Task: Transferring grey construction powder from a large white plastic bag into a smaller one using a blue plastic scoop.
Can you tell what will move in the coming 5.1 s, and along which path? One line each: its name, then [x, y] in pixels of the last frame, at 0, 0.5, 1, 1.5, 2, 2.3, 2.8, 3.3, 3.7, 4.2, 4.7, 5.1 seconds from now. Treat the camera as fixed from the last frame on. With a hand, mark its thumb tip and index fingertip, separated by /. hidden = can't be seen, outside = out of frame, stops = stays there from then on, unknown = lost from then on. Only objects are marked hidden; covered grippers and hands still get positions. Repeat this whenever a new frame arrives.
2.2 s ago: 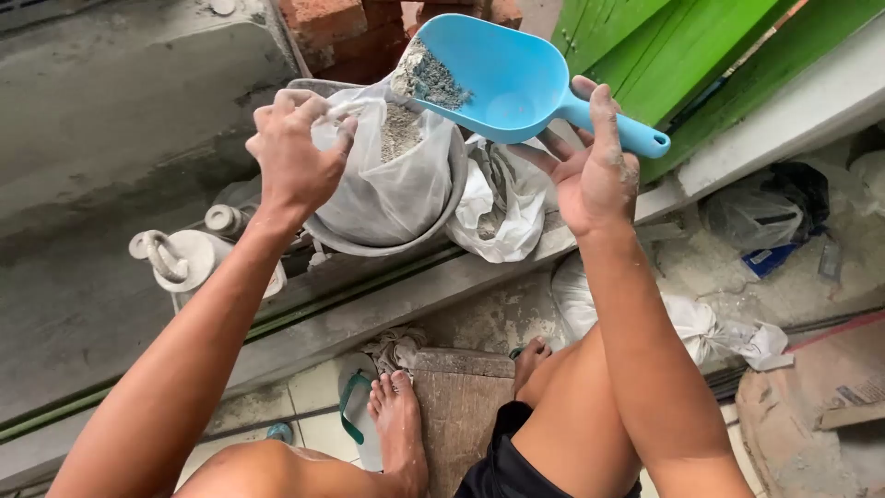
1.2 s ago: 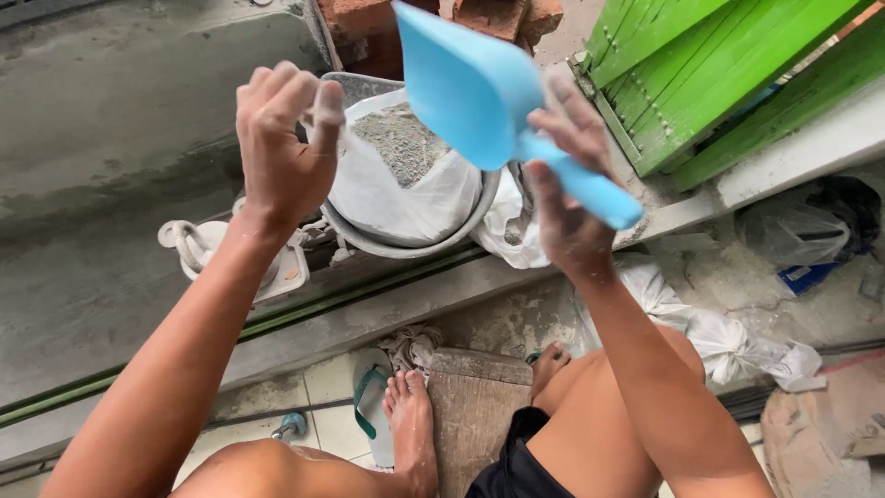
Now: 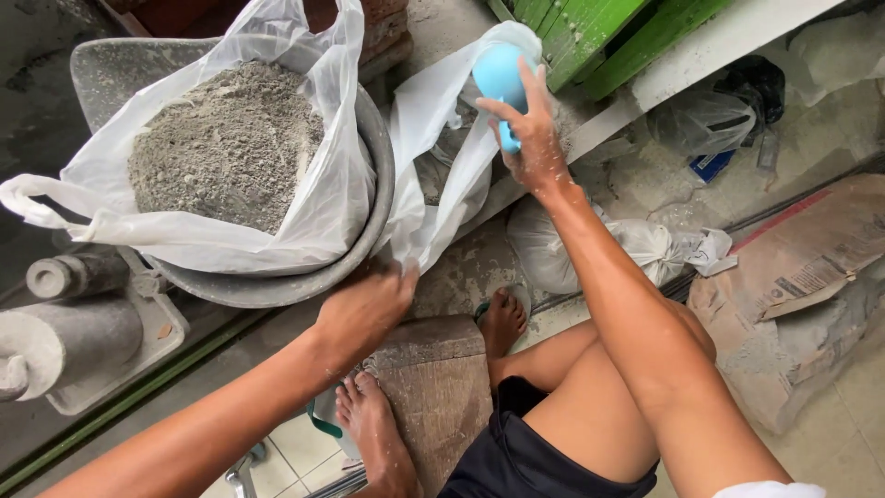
blue plastic scoop: [502, 83] [570, 21] outside outside [546, 69] [542, 47] [228, 139] [252, 129] [250, 156] [285, 97] [286, 33] [323, 8]
large white plastic bag of powder: [228, 159] [228, 159] [228, 159] [228, 159] [228, 159] [228, 159] [249, 197] [224, 210] [240, 209] [230, 217] [233, 177] [233, 177]
smaller white plastic bag: [442, 159] [466, 128] [512, 100] [529, 44] [489, 113] [464, 159] [412, 221] [421, 196] [484, 116] [442, 179] [443, 170] [443, 170]
left hand: [382, 294]/[413, 261] [465, 239]/[468, 220] [468, 134]/[478, 129] [503, 103]/[540, 81] [497, 240]/[495, 232] [432, 185]/[401, 124] [166, 155]/[151, 148] [118, 128]/[115, 154] [142, 105]/[136, 132] [97, 109]/[98, 130] outside/[24, 31] outside
right hand: [492, 118]/[477, 104] [549, 68]/[530, 44] [579, 54]/[565, 31] [590, 42]/[576, 15] [530, 87]/[535, 56] [599, 30]/outside [321, 118]/outside [310, 131]/[295, 108] [269, 137]/[276, 136] [375, 42]/[365, 60] [463, 2]/[414, 5] outside

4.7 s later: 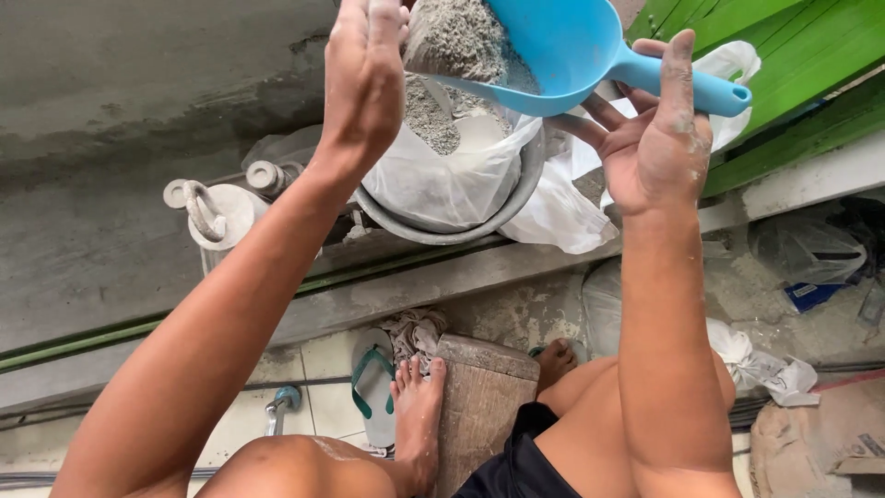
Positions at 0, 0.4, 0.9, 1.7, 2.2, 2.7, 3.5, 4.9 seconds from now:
blue plastic scoop: [546, 48] [590, 36] [577, 33] [795, 73] [845, 153] [836, 171] [777, 173] [658, 148]
smaller white plastic bag: [567, 201] [567, 201] [567, 201] [567, 201] [623, 177] [618, 175] [595, 186] [592, 191]
left hand: outside/[407, 10] outside outside outside/[602, 7] [611, 217]/[595, 169] [606, 215]/[563, 182] [559, 189]/[551, 178] [560, 137]/[559, 136]
right hand: [684, 52]/[634, 53] [740, 41]/[683, 38] [734, 38]/[673, 38] outside outside outside outside/[880, 201] [674, 156]/[675, 135]

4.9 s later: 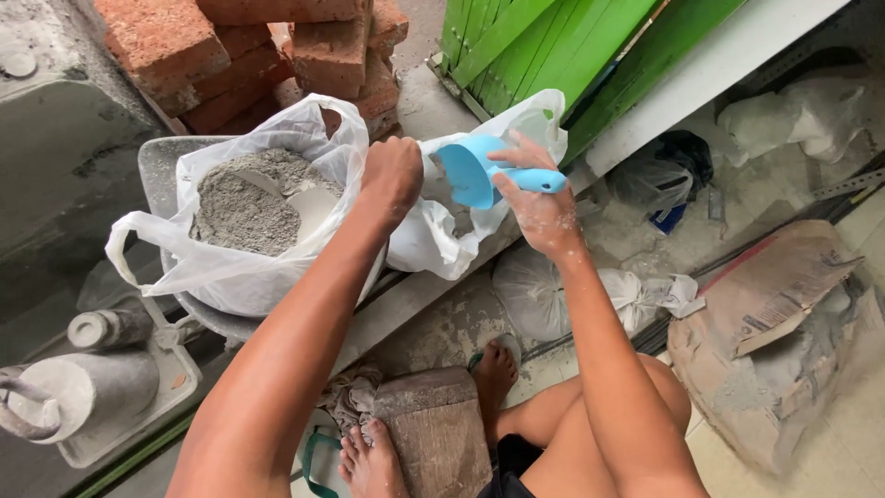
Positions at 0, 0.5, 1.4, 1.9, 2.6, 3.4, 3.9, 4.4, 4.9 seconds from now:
blue plastic scoop: [481, 170] [572, 166] [330, 204] [277, 222] [284, 196] [355, 145] [611, 157] [626, 178] [534, 182]
large white plastic bag of powder: [256, 210] [256, 210] [276, 226] [262, 248] [255, 264] [256, 242] stops
smaller white plastic bag: [456, 208] [459, 201] [486, 175] [486, 175] [486, 175] [486, 175] [486, 175] [468, 201] [457, 214]
left hand: [408, 169]/[406, 169] [423, 154]/[414, 158] [209, 224]/[192, 233] [162, 201]/[180, 221] [120, 215]/[136, 256] [82, 187]/[121, 156] [464, 192]/[445, 145] [439, 236]/[418, 234] [439, 236]/[439, 224]
right hand: [497, 173]/[490, 154] [617, 150]/[613, 123] [367, 232]/[341, 193] [327, 205]/[314, 215] [365, 160]/[352, 172] [486, 128]/[443, 128] [727, 185]/[674, 160] [728, 197]/[685, 183] [605, 156]/[576, 171]

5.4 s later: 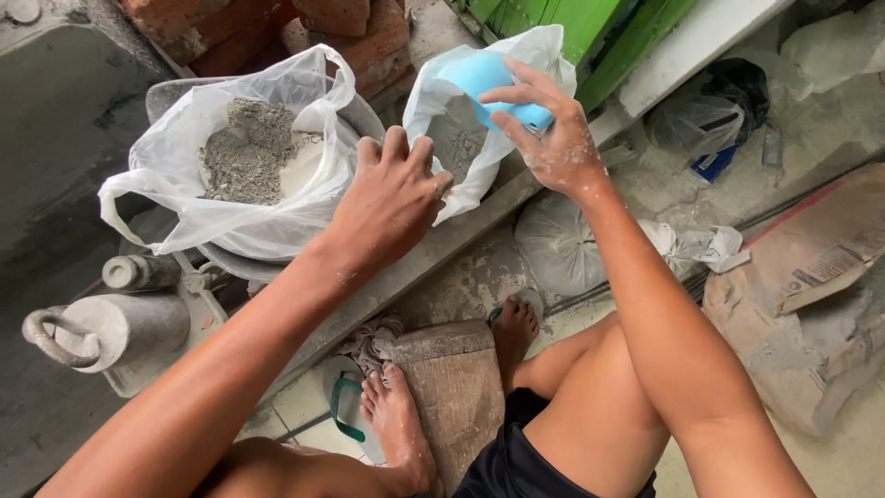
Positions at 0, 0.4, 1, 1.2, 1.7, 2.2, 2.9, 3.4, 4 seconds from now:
blue plastic scoop: [491, 86] [481, 81] [384, 16] [245, 125] [250, 160] [260, 130] [274, 132] [307, 98] [373, 100]
large white plastic bag of powder: [249, 159] [249, 159] [249, 159] [249, 159] [234, 199] [227, 191] [238, 194] [286, 192] [292, 179]
smaller white plastic bag: [467, 127] [457, 123] [407, 121] stops
left hand: [435, 192]/[434, 185] [420, 221]/[419, 195] [178, 66]/[139, 27] [162, 129]/[33, 67] [190, 178]/[170, 212] [158, 141]/[144, 179] [140, 160]/[128, 181] [265, 157]/[229, 106] [211, 111]/[219, 99]
right hand: [493, 114]/[483, 103] [477, 111]/[464, 88] [574, 73]/outside [420, 170]/[380, 99] [276, 201]/[256, 180] [279, 156]/[270, 140] [305, 149]/[283, 118] [365, 118]/[357, 79] [447, 109]/[443, 68]

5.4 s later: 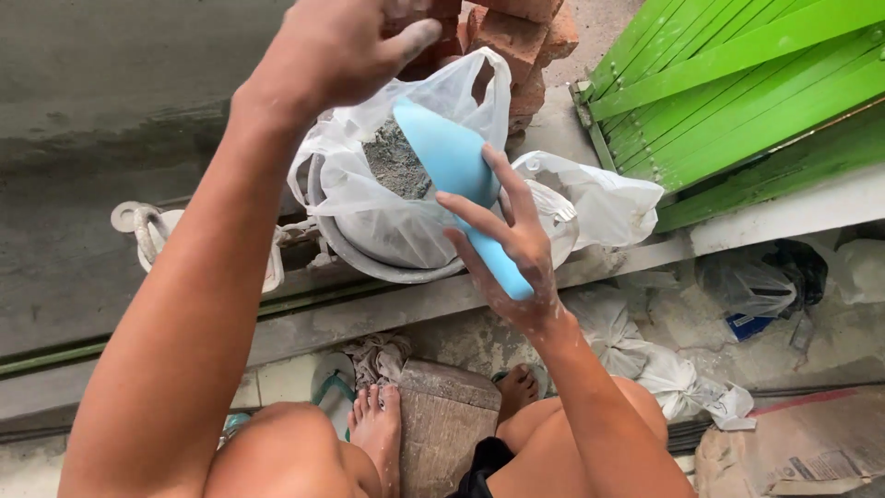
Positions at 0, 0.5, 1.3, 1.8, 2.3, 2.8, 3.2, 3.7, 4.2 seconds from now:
blue plastic scoop: [456, 169] [437, 164] [468, 144] [521, 150] [753, 246] [665, 250] [571, 212] [655, 198] [643, 148]
large white plastic bag of powder: [394, 173] [396, 169] [397, 185] [443, 178] stops
smaller white plastic bag: [588, 205] [588, 205] [588, 205] [588, 205] [588, 205] [574, 222] [588, 203] [547, 219] [531, 230]
left hand: [433, 30]/[428, 15] [349, 142]/[353, 148] [342, 135]/[347, 137] [338, 97]/[344, 74] [567, 198]/[578, 168] [531, 210]/[530, 211] [490, 235]/[510, 231] [492, 262]/[494, 243] [382, 132]/[383, 105]
right hand: [455, 229]/[442, 201] [432, 218]/[419, 189] [544, 144]/[526, 131] [636, 175]/[596, 137] [873, 308]/[833, 248] [754, 278]/[720, 259] [588, 208]/[591, 199] [635, 187]/[639, 176] [731, 150]/[718, 138]

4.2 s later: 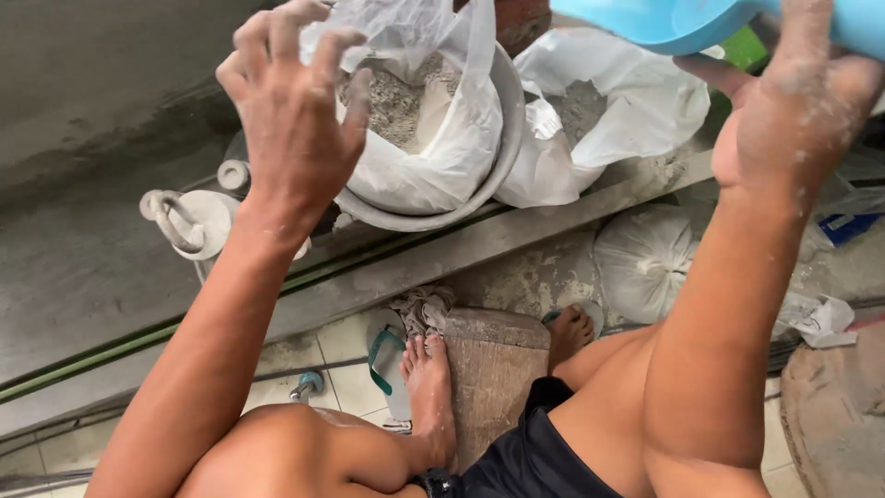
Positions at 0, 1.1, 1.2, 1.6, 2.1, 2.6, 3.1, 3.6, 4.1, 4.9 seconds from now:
blue plastic scoop: [678, 19] [393, 108] [400, 105] [449, 70] [541, 31] [726, 71] [776, 152] [617, 175] [594, 119] [782, 39]
large white plastic bag of powder: [415, 118] [339, 130] [345, 129] [362, 135] [393, 131] [409, 129] [422, 92] [422, 92] [422, 92] [423, 143]
smaller white plastic bag: [588, 118] [588, 118] [588, 118] [588, 118] [588, 118] [588, 118] [588, 118] [586, 131] [599, 143] [613, 175]
left hand: [359, 72]/[352, 38] [321, 66]/[317, 106] [318, 70]/[329, 95] [307, 101]/[298, 136] [341, 25]/outside [386, 22]/[387, 8] [622, 134]/[635, 77] [515, 217]/[523, 176] [507, 247]/[517, 201] [444, 66]/outside
right hand: outside [414, 109]/[407, 97] [434, 97]/[427, 80] [542, 51]/[526, 32] [699, 36]/outside outside/[864, 67] outside/[869, 171] [706, 180]/[678, 175] [578, 141]/[584, 107] outside

